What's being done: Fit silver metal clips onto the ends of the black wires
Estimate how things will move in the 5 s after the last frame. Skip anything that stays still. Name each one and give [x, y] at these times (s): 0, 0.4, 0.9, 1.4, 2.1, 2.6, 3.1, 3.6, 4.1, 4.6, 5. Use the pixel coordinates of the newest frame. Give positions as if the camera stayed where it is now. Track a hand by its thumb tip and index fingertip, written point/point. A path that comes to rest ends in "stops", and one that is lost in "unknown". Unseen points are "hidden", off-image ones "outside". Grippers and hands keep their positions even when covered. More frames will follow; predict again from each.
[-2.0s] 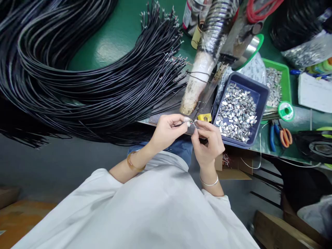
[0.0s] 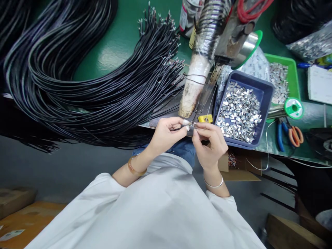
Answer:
black wire: [177, 129] [176, 129] [175, 135] [174, 135] [176, 132] [178, 129] [176, 132] [160, 127] hidden hidden hidden
silver metal clip: [193, 126] [193, 126] [192, 129] [188, 133] [194, 129] [194, 125] [193, 129] hidden hidden hidden hidden
black wire: hidden hidden hidden hidden hidden hidden hidden hidden [133, 72] [176, 133] [182, 136]
silver metal clip: hidden hidden hidden hidden hidden hidden hidden hidden hidden [208, 133] [195, 134]
silver solder wire: [268, 163] [267, 163] [266, 165] [264, 168] [264, 168] [266, 164] [267, 164] [265, 167] [264, 166] [258, 170] [260, 168]
left hand: [191, 129]/[189, 129] [189, 130]/[190, 129] [189, 134]/[190, 133] [188, 136]/[184, 139] [192, 133]/[187, 132] [190, 128]/[192, 129] [189, 130]/[189, 134] [169, 124]/[171, 120] [141, 92]/[138, 96] [192, 135]/[189, 133] [201, 145]/[196, 139]
right hand: [195, 131]/[194, 132] [194, 133]/[194, 134] [196, 135]/[196, 136] [192, 137]/[187, 132] [199, 135]/[201, 134] [195, 132]/[196, 131] [198, 136]/[199, 135] [235, 126]/[239, 130] [236, 120]/[242, 125] [214, 133]/[218, 137] [198, 137]/[200, 141]

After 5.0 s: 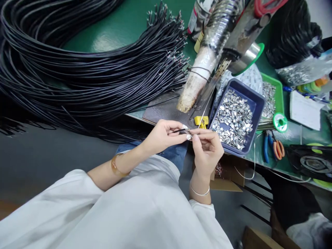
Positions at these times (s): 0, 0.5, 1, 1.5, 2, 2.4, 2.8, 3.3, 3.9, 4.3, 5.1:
black wire: [176, 131] [174, 133] [174, 136] [172, 137] [172, 128] [172, 129] [173, 131] [171, 129] [174, 123] stops
silver metal clip: [190, 131] [191, 130] [189, 131] [190, 135] [190, 130] [189, 130] [188, 131] [193, 126] [190, 123] stops
silver solder wire: [254, 172] [253, 170] [252, 171] [249, 169] [246, 166] [247, 166] [247, 166] [246, 167] [246, 165] [247, 162] [248, 160]
left hand: [195, 143]/[190, 137] [190, 134]/[187, 138] [186, 134]/[187, 137] [189, 137]/[186, 141] [187, 132]/[183, 134] [187, 133]/[181, 134] [187, 135]/[181, 137] [185, 132]/[182, 134] [186, 126]/[186, 128] stops
right hand: [193, 135]/[195, 140] [193, 133]/[192, 132] [192, 135]/[189, 132] [190, 134]/[187, 138] [192, 136]/[193, 134] [194, 135]/[196, 135] [189, 135]/[188, 133] [199, 136]/[200, 134] [189, 133]/[191, 133] [190, 128]/[191, 128] [190, 130]/[191, 132]

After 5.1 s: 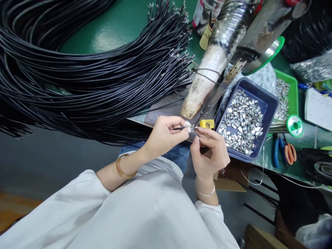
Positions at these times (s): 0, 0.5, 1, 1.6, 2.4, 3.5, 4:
black wire: [177, 128] [178, 127] [179, 128] [179, 130] [178, 131] [177, 138] [172, 136]
silver metal clip: [195, 128] [196, 127] [197, 127] [197, 128] [196, 128] [192, 137] [195, 132]
silver solder wire: [262, 177] [263, 179] [264, 178] [264, 179] [262, 179] [259, 181] [255, 186]
left hand: [191, 131]/[191, 132] [191, 129]/[192, 132] [191, 130]/[192, 133] [192, 132]/[191, 133] [193, 135]/[194, 136] [190, 141]/[189, 144] [190, 137]/[192, 136]
right hand: [195, 137]/[196, 140] [195, 136]/[197, 138] [197, 137]/[198, 139] [197, 137]/[198, 139] [195, 135]/[196, 137] [195, 140]/[194, 137] [227, 151]/[242, 146]

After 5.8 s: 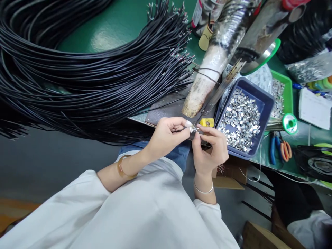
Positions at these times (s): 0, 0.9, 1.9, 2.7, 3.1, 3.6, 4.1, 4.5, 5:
black wire: [177, 130] [175, 152] hidden hidden hidden hidden hidden hidden hidden
silver metal clip: [196, 128] [188, 160] hidden hidden hidden hidden hidden hidden hidden
black wire: hidden hidden [172, 136] [179, 135] [186, 137] [177, 132] [177, 128] stops
silver solder wire: [259, 174] [261, 149] [256, 185] [265, 182] [263, 180] [259, 180] [258, 177] [260, 174] [262, 172]
left hand: [194, 131]/[191, 135] [181, 155]/[183, 157] [190, 144]/[191, 142] [193, 138]/[194, 139] [192, 138]/[192, 142] [195, 137]/[189, 138] [191, 131]/[189, 136] [192, 129]/[193, 132] [193, 129]/[193, 132]
right hand: [196, 134]/[198, 137] [251, 152]/[263, 147] [237, 130]/[243, 136] [198, 136]/[197, 136] [197, 138]/[196, 137] [206, 143]/[205, 140] [197, 138]/[198, 139] stops

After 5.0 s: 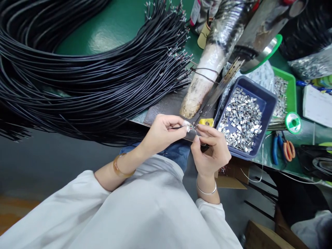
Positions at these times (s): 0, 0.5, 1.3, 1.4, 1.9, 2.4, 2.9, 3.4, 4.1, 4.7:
black wire: [176, 127] [176, 130] [177, 129] [177, 129] [178, 127] [177, 129] [177, 128] [177, 128] [175, 134] [177, 129]
silver metal clip: [195, 127] [196, 127] [195, 127] [195, 127] [196, 127] [195, 127] [196, 126] [195, 127] [194, 134] [195, 127]
left hand: [191, 130]/[191, 133] [191, 133]/[191, 134] [191, 131]/[189, 132] [192, 130]/[189, 132] [191, 129]/[187, 133] [191, 131]/[189, 132] [195, 132]/[187, 132] [193, 132]/[188, 132] [189, 138]/[189, 140] [191, 129]/[189, 134]

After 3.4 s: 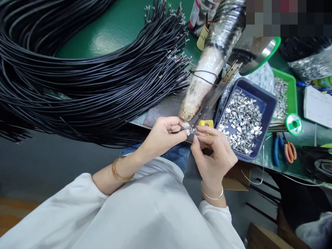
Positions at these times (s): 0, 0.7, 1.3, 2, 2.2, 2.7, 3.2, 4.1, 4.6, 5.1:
black wire: [176, 131] [174, 136] [176, 131] [176, 140] [176, 141] [172, 139] [174, 134] [175, 133] [161, 126] hidden
silver metal clip: [194, 129] [193, 136] [194, 129] [193, 140] [191, 140] [195, 136] [194, 131] [194, 132] hidden hidden
silver solder wire: [263, 178] [258, 181] [260, 175] [262, 177] [261, 179] [256, 183] [260, 179] [263, 175] [269, 170] [277, 165]
left hand: [192, 134]/[187, 134] [188, 140]/[188, 142] [190, 131]/[188, 136] [191, 140]/[188, 144] [188, 142]/[186, 146] [190, 140]/[191, 141] [188, 132]/[190, 136] [191, 131]/[191, 135] [174, 125]/[175, 122] [157, 111]/[162, 99]
right hand: [196, 138]/[195, 141] [200, 139]/[202, 141] [194, 137]/[194, 137] [196, 141]/[195, 137] [190, 142]/[190, 143] [224, 150]/[236, 145] [194, 139]/[196, 140] [193, 138]/[196, 141] unknown

